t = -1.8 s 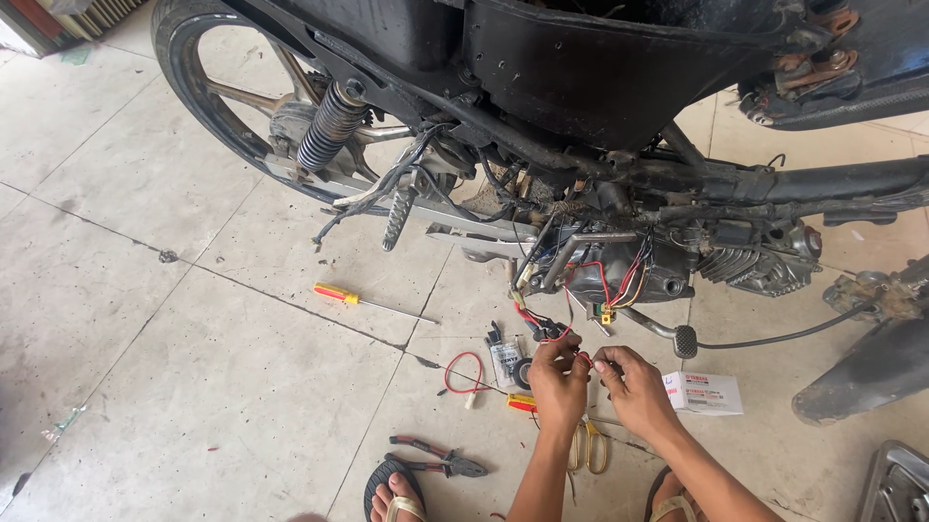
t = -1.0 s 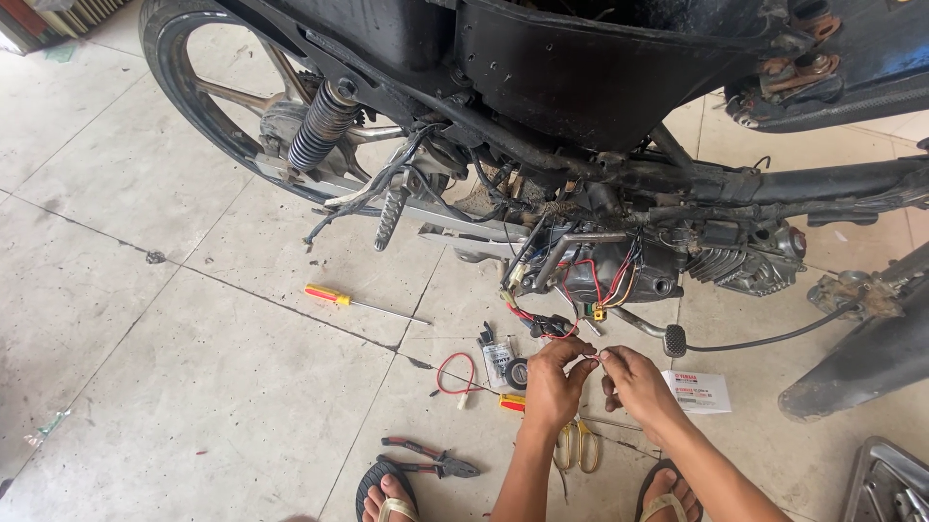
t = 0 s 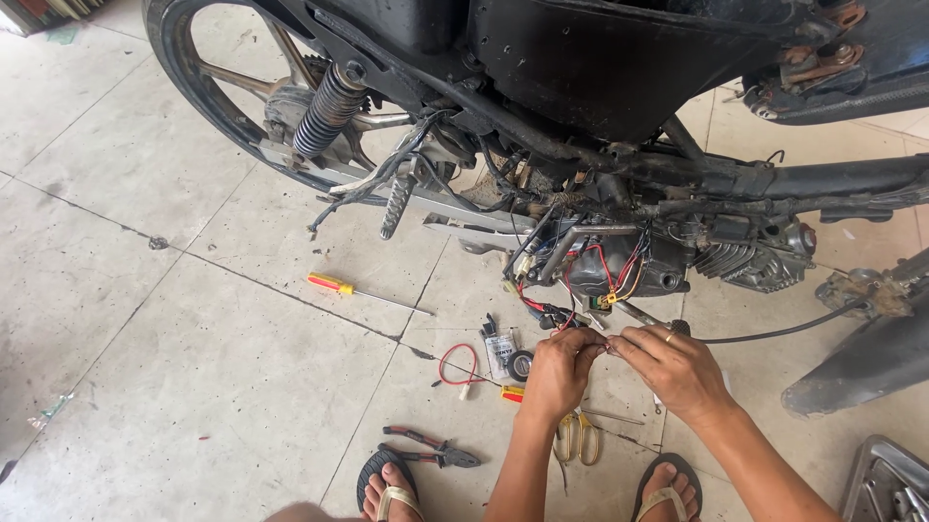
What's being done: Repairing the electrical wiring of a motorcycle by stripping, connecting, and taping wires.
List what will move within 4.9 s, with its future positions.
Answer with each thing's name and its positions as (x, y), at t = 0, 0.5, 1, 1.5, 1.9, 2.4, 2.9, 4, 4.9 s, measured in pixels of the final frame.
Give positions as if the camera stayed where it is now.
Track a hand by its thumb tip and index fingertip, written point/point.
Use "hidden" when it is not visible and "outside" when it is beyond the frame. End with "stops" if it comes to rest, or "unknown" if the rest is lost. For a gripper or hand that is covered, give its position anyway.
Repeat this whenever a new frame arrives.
red and black wiring harness with relay and fuse holder: (569, 326) (568, 323) (570, 321) (567, 322) (569, 323) (567, 323) (570, 324) (570, 324) (551, 338)
left hand: (602, 349)/(604, 349) (596, 348)/(600, 340) (600, 350)/(605, 342) (596, 346)/(600, 340) (599, 348)/(602, 349) (597, 347)/(599, 346) (591, 350)/(598, 343) (595, 347)/(599, 347) (544, 349)/(546, 347)
right hand: (623, 349)/(615, 341) (620, 354)/(621, 341) (625, 345)/(622, 349) (632, 354)/(618, 339) (612, 345)/(608, 353) (619, 356)/(614, 339) (614, 356)/(616, 343) (603, 354)/(605, 361) (561, 359)/(559, 347)

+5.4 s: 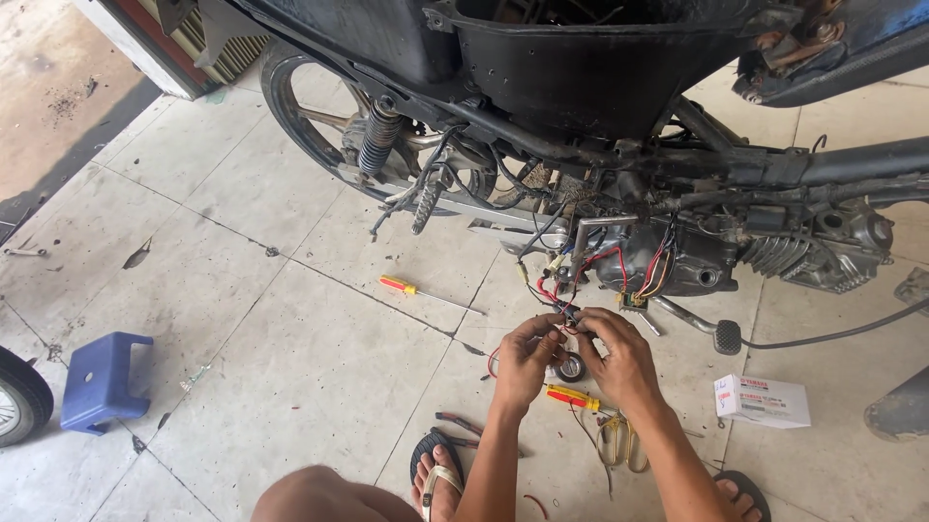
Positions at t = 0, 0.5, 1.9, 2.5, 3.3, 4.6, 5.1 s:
left hand: (558, 331)/(563, 322) (552, 328)/(556, 341) (576, 341)/(584, 352) (566, 358)/(572, 362) (572, 362)/(575, 366) (558, 333)/(573, 350) (571, 354)/(573, 344)
right hand: (579, 335)/(576, 332) (582, 333)/(570, 329) (597, 323)/(595, 306) (582, 335)/(590, 312) (581, 333)/(589, 313) (594, 322)/(597, 310) (598, 316)/(596, 309)

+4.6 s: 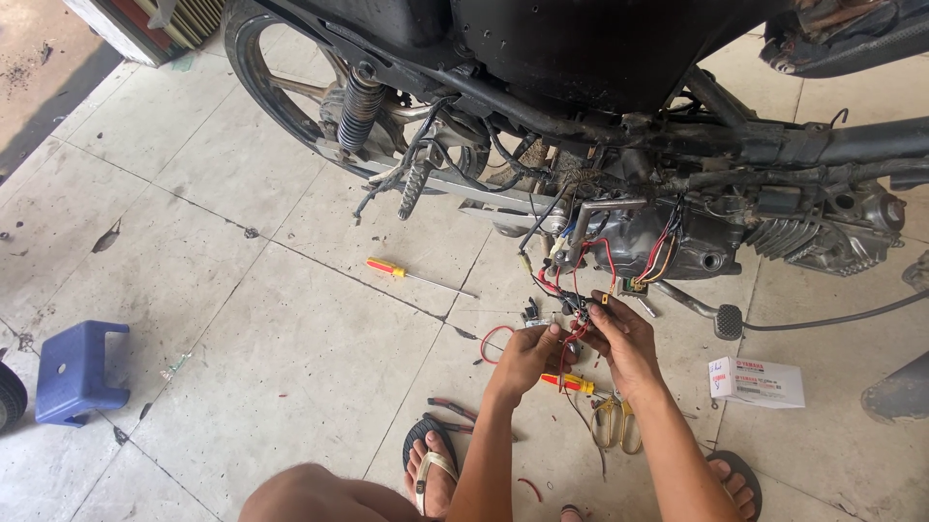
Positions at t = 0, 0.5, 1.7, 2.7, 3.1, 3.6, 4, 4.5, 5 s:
red and black wiring harness with relay and fuse holder: (578, 312) (576, 308) (553, 315) (537, 295) (547, 286) (535, 259) (524, 247) (530, 243) (532, 242)
left hand: (555, 323)/(570, 339) (568, 344)/(570, 333) (526, 330)/(534, 285) (501, 291)/(511, 281) (544, 304)/(544, 281) (508, 250)/(501, 268) (490, 243)/(477, 234) (492, 244)/(484, 234) (494, 234)/(481, 239)
right hand: (593, 310)/(596, 298) (597, 305)/(594, 296) (572, 314)/(574, 300) (642, 215)/(635, 209) (605, 215)/(606, 216) (633, 205)/(623, 206) (623, 224)/(617, 219) (670, 225)/(650, 216) (631, 232)/(627, 241)

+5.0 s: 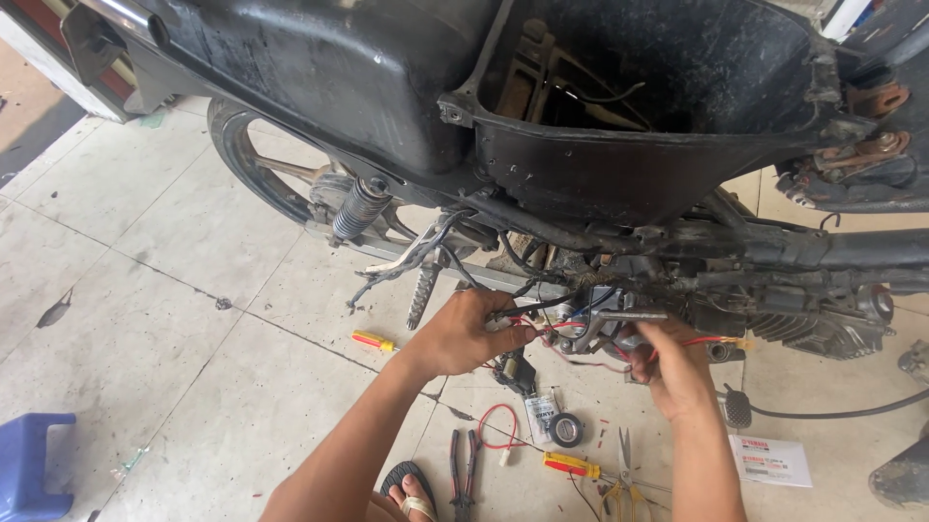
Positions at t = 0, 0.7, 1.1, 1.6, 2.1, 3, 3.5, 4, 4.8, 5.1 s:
red and black wiring harness with relay and fuse holder: (555, 334) (551, 329) (551, 331) (546, 328) (532, 333) (521, 335) (524, 334) (540, 344) (555, 334) (556, 332)
left hand: (527, 339)/(510, 340) (531, 323)/(504, 327) (533, 323)/(503, 328) (539, 321)/(503, 323) (502, 342)/(495, 333) (480, 336)/(493, 320) (503, 339)/(503, 335) (517, 360)/(508, 344) (536, 333)/(539, 325) (544, 309)/(549, 293)
right hand: (646, 316)/(642, 325) (633, 347)/(634, 325) (685, 318)/(685, 286) (651, 282)/(660, 251) (633, 328)/(637, 303) (602, 368)/(580, 333) (600, 341)/(589, 329) (631, 337)/(611, 336) (625, 305)/(607, 304) (616, 311)/(601, 307)

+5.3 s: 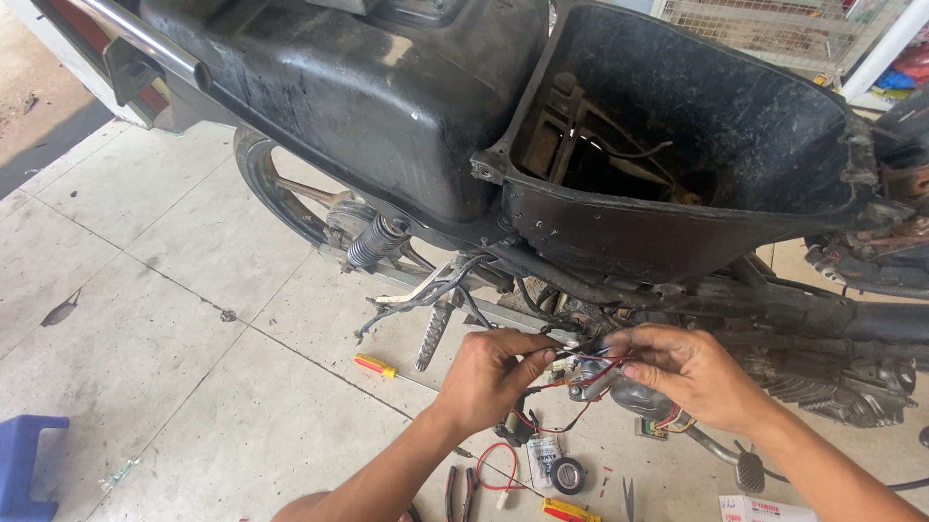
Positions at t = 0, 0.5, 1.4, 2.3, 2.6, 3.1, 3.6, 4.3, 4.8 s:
red and black wiring harness with relay and fuse holder: (563, 381) (555, 382) (527, 390) (555, 398) (563, 397) (559, 407) (553, 412) stops
left hand: (547, 359)/(557, 349) (533, 372)/(530, 368) (530, 363)/(520, 367) (513, 392)/(519, 376) (544, 412)/(546, 398) (544, 422)/(549, 413) (534, 410)/(548, 417) (537, 414)/(544, 417) (542, 409)/(545, 424)
right hand: (629, 379)/(609, 341) (651, 354)/(634, 325) (506, 500)/(489, 461) (548, 409)/(545, 391) (561, 405)/(561, 387) (556, 419)/(560, 391) (556, 427)/(560, 401) (556, 422)/(556, 396) (561, 427)/(562, 413)

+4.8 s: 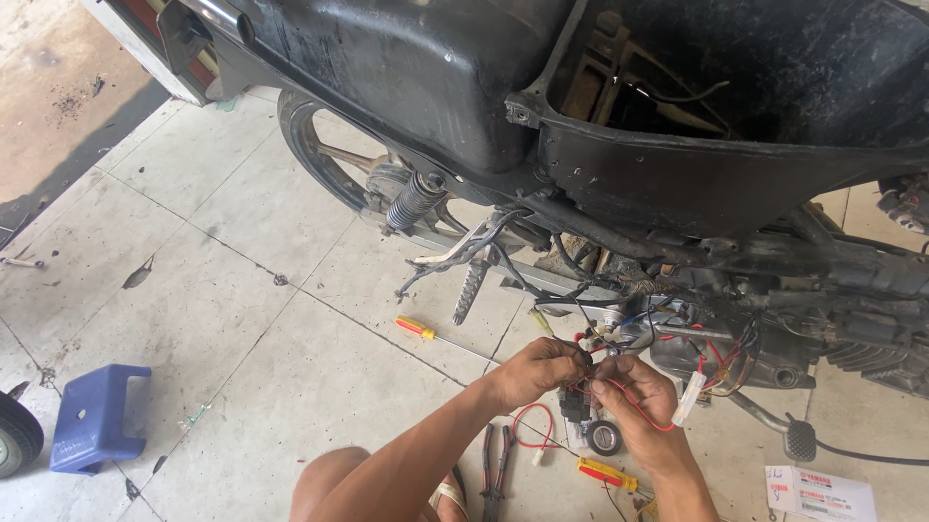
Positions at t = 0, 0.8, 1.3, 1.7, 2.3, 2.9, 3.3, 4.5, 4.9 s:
red and black wiring harness with relay and fuse holder: (591, 377) (591, 370) (597, 367) (595, 368) (599, 375) (602, 373) (599, 373) (600, 367) (608, 388)
left hand: (578, 371)/(580, 385) (566, 354)/(570, 368) (572, 365)/(586, 366) (581, 364)/(582, 360) (583, 388)/(586, 366) (591, 380)/(595, 372) (584, 377)/(591, 369) (580, 362)/(592, 353) (582, 404)/(609, 387)
right hand: (597, 390)/(598, 376) (607, 394)/(614, 377) (618, 383)/(623, 353) (611, 391)/(613, 354) (625, 386)/(625, 360) (618, 384)/(616, 368) (617, 375)/(615, 364) (663, 391)/(668, 344) (674, 392)/(705, 360)

